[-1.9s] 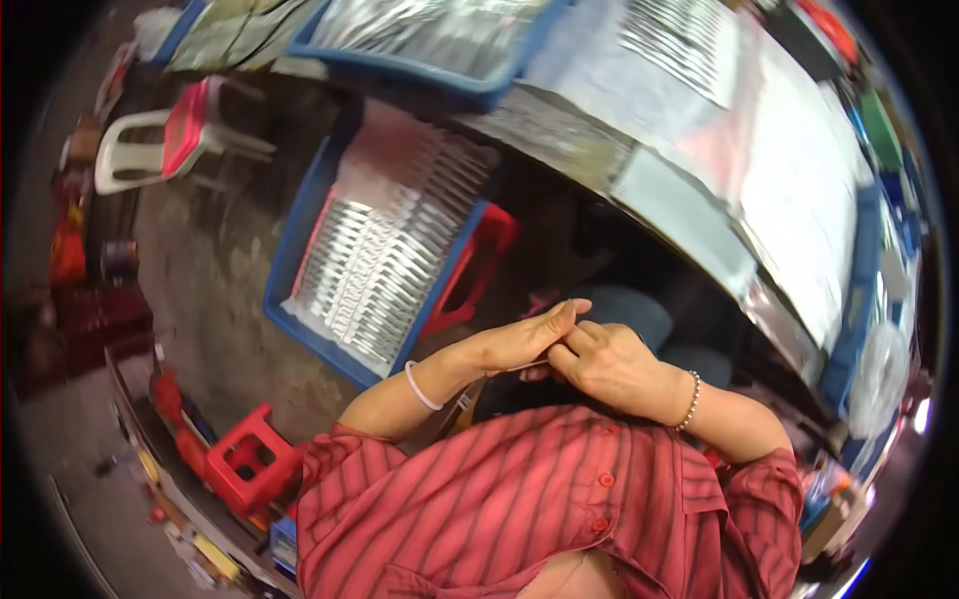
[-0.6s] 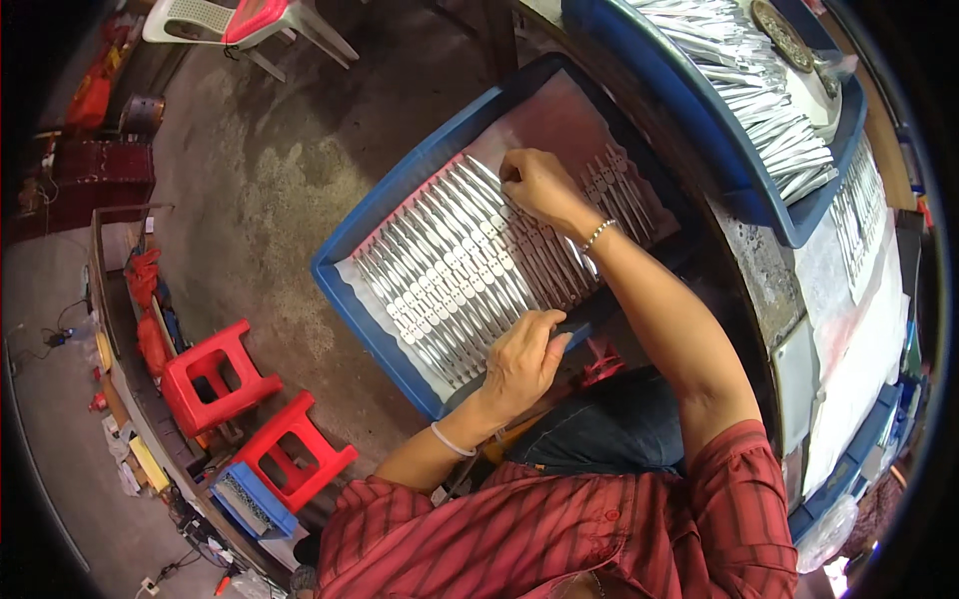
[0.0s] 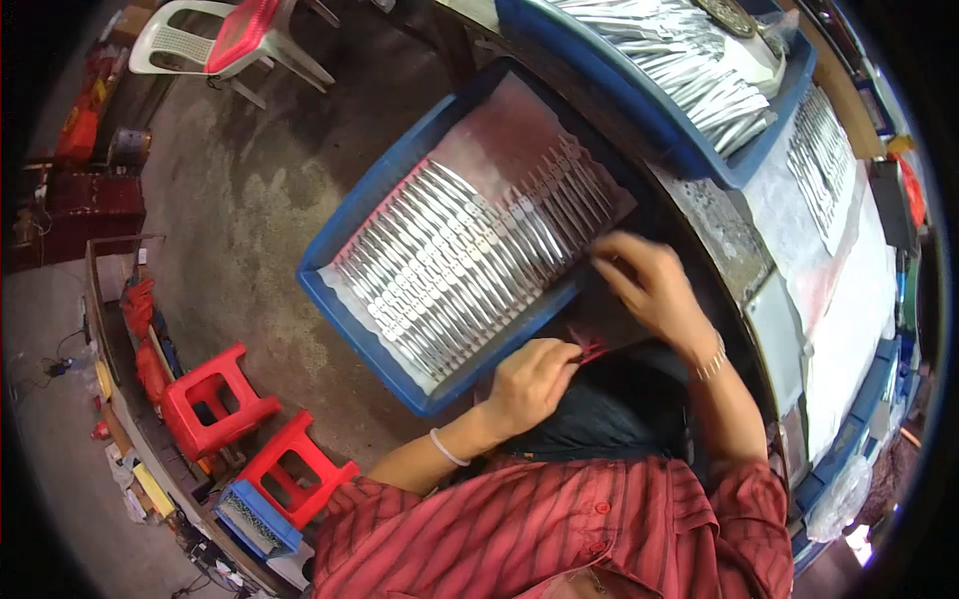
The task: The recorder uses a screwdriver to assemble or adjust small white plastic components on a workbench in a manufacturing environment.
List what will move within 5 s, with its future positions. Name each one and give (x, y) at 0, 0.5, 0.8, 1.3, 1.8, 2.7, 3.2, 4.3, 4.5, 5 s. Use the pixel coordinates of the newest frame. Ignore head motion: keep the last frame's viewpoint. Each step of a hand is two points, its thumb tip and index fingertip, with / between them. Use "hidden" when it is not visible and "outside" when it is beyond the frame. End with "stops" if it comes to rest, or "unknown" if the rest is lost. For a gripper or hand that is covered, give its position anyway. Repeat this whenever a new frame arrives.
small screwdriver with yellow and dark handle: hidden (677, 441) (691, 428) (691, 421) (687, 422) (682, 415) (680, 414) (714, 430) (712, 430) (724, 446)
silver drawing compass with white head: hidden hidden hidden hidden hidden hidden hidden (670, 436) (671, 439) (685, 404)
left hand: (569, 366)/(572, 346) (645, 285)/(701, 301) (669, 297)/(708, 318) (718, 361)/(732, 369) (644, 420)/(664, 375) (811, 267)/(805, 263) (803, 146)/(814, 149) (654, 440)/(653, 433) (660, 445)/(659, 437) (684, 414)/(675, 426)
right hand: (604, 267)/(601, 252) (664, 447)/(699, 416) (684, 431)/(700, 415) (683, 428)/(697, 413) (680, 426)/(693, 413) (676, 421)/(684, 411) (675, 421)/(680, 414) (710, 423)/(710, 416) (711, 421)/(708, 415) (711, 454)/(735, 426)

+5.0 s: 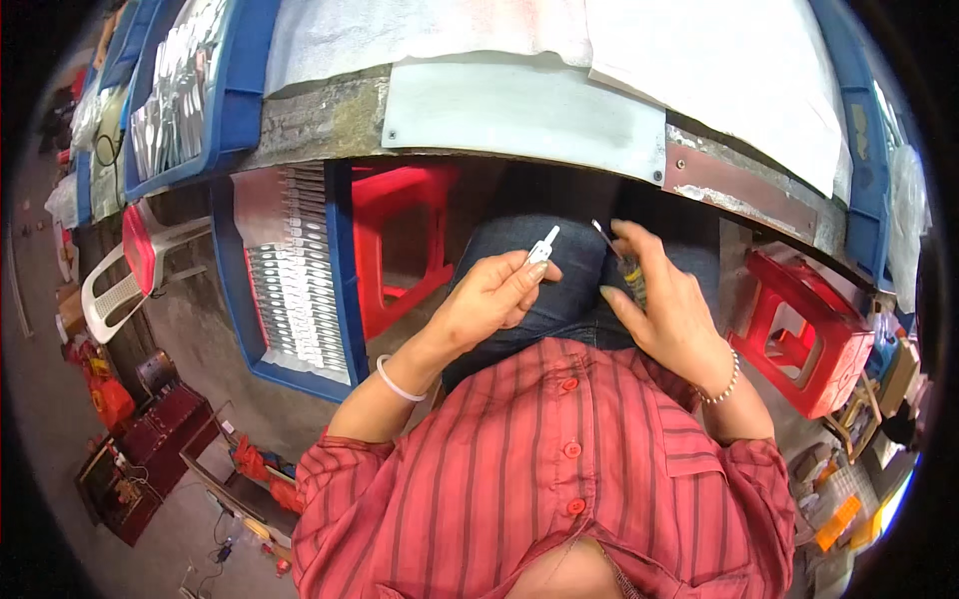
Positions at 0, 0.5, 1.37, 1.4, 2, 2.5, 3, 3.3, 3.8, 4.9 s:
small screwdriver with yellow and dark handle: (628, 268) (599, 278) (610, 280) (606, 282) (591, 269) (584, 254) (594, 262) (612, 271) (605, 270) (587, 257)
silver drawing compass with white head: (539, 253) (547, 254) (551, 260) (551, 261) (550, 254) (552, 244) (552, 249) (551, 251) (553, 250) (554, 241)
left hand: (540, 267)/(555, 281) (552, 264)/(563, 280) (553, 271)/(550, 280) (553, 273)/(548, 281) (552, 264)/(540, 268) (556, 254)/(553, 264) (554, 260)/(552, 281) (556, 261)/(552, 276) (558, 260)/(554, 278) (558, 254)/(545, 258)
right hand: (616, 288)/(622, 232) (621, 322)/(604, 279) (621, 293)/(610, 266) (618, 298)/(609, 270) (602, 283)/(592, 263) (616, 289)/(592, 250) (625, 302)/(606, 262) (623, 286)/(611, 259) (618, 289)/(608, 256) (592, 280)/(575, 252)

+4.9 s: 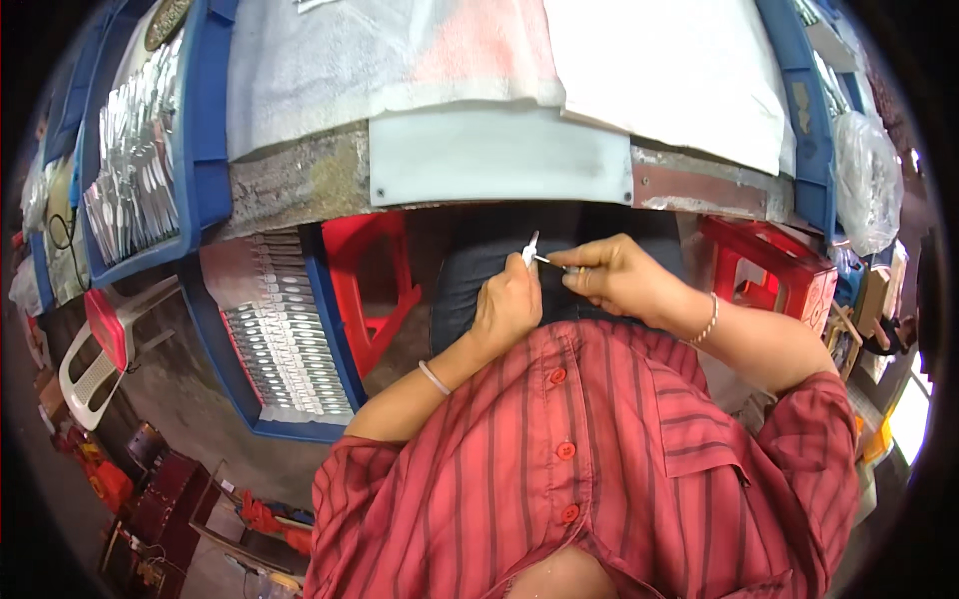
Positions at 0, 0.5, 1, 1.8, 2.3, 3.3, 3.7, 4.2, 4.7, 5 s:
small screwdriver with yellow and dark handle: (566, 267) (556, 257) (540, 253) (565, 274) (552, 270) (572, 270) (561, 262) (563, 270) (587, 273) (575, 274)
right hand: (575, 288)/(554, 263) (575, 277)/(550, 258) (574, 277)/(544, 253) (599, 305)/(578, 275) (574, 297)/(564, 271) (584, 291)/(549, 258) (573, 281)/(558, 260) (596, 302)/(574, 273) (592, 285)/(575, 262) (593, 295)/(569, 269)

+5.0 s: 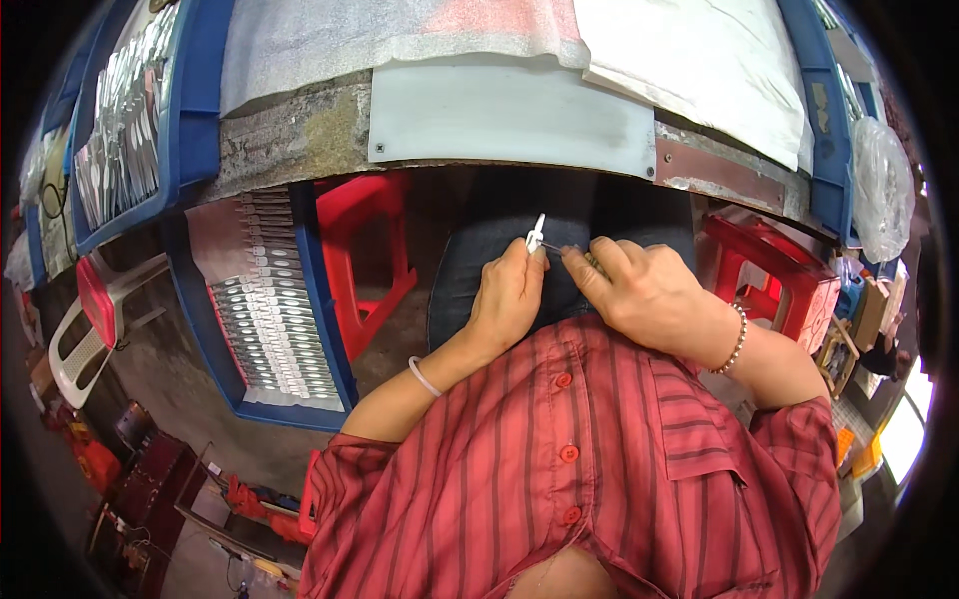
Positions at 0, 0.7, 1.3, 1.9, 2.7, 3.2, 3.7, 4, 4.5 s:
small screwdriver with yellow and dark handle: (584, 259) (559, 247) (576, 240) (562, 248) (563, 244) (578, 246) (599, 258) (560, 243) (589, 266)
right hand: (603, 283)/(579, 254) (603, 280)/(573, 245) (614, 277)/(593, 243) (604, 279)/(578, 247) (596, 269)/(576, 237) (590, 240)/(578, 225) (584, 244)/(578, 253) (589, 267)/(574, 247) (569, 246)/(560, 276)

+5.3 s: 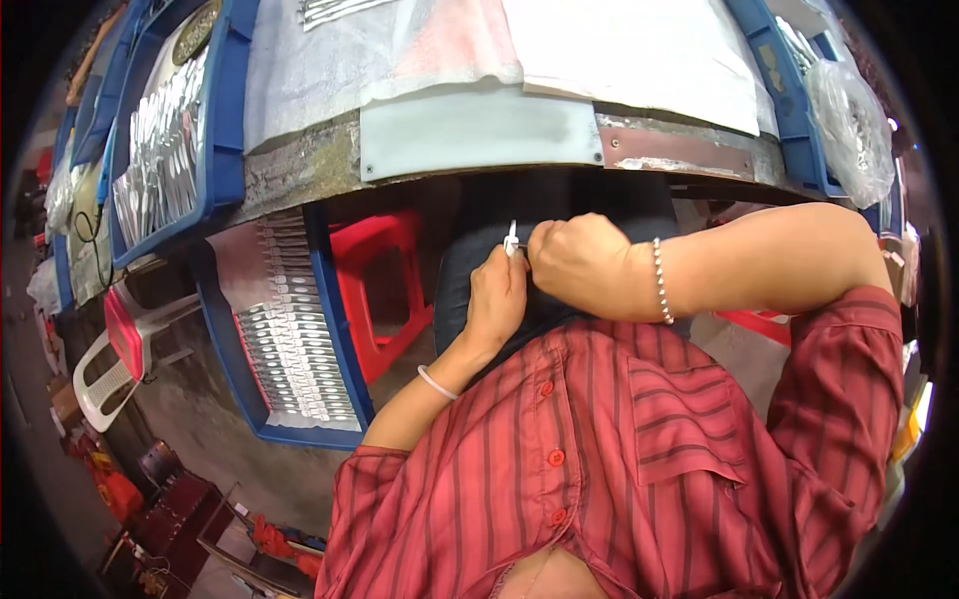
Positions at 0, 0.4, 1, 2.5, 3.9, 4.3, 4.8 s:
small screwdriver with yellow and dark handle: (527, 249) (545, 269) (581, 267) (569, 263) (559, 259) (577, 264) (548, 272)
left hand: (519, 254)/(514, 266) (524, 264)/(524, 273) (524, 265)/(530, 282) (529, 266)/(524, 277) (528, 268)/(525, 277) stops
right hand: (559, 267)/(558, 248) (562, 285)/(580, 272) (589, 293)/(584, 254) (586, 294)/(580, 259) (590, 295)/(580, 260) (589, 268)/(579, 250) (543, 272)/(542, 255)

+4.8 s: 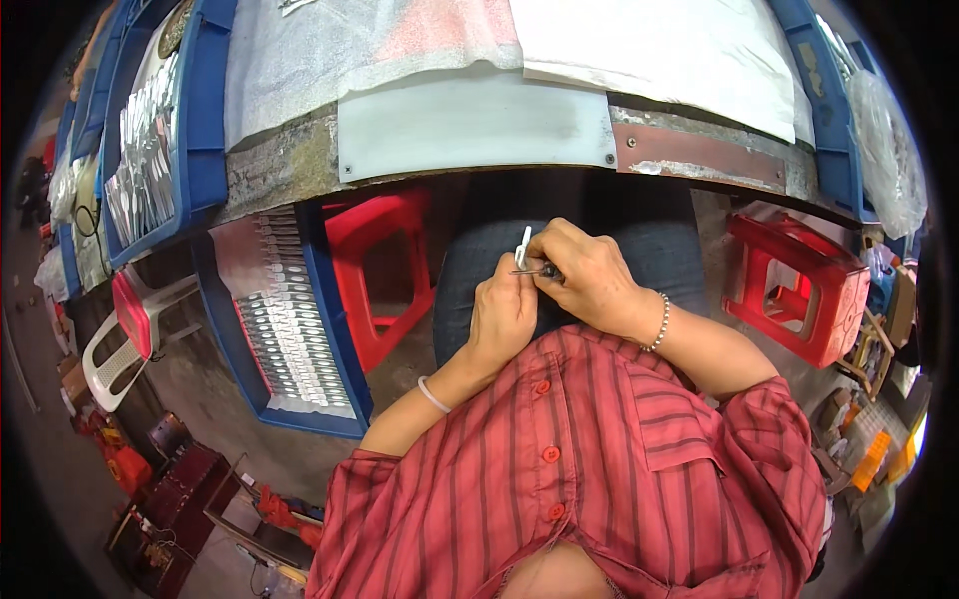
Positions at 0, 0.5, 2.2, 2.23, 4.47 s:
small screwdriver with yellow and dark handle: (548, 273) (556, 279) (571, 268) (571, 268) hidden
silver drawing compass with white head: (521, 255) (527, 257) (520, 252) (521, 252) (494, 259)
left hand: (524, 272)/(527, 271) (526, 268)/(523, 277) (528, 267)/(530, 279) (528, 268)/(529, 279) (502, 270)/(510, 281)
right hand: (544, 272)/(543, 255) (551, 278)/(549, 266) (598, 295)/(579, 271) (598, 295)/(579, 271) (699, 207)/(698, 191)

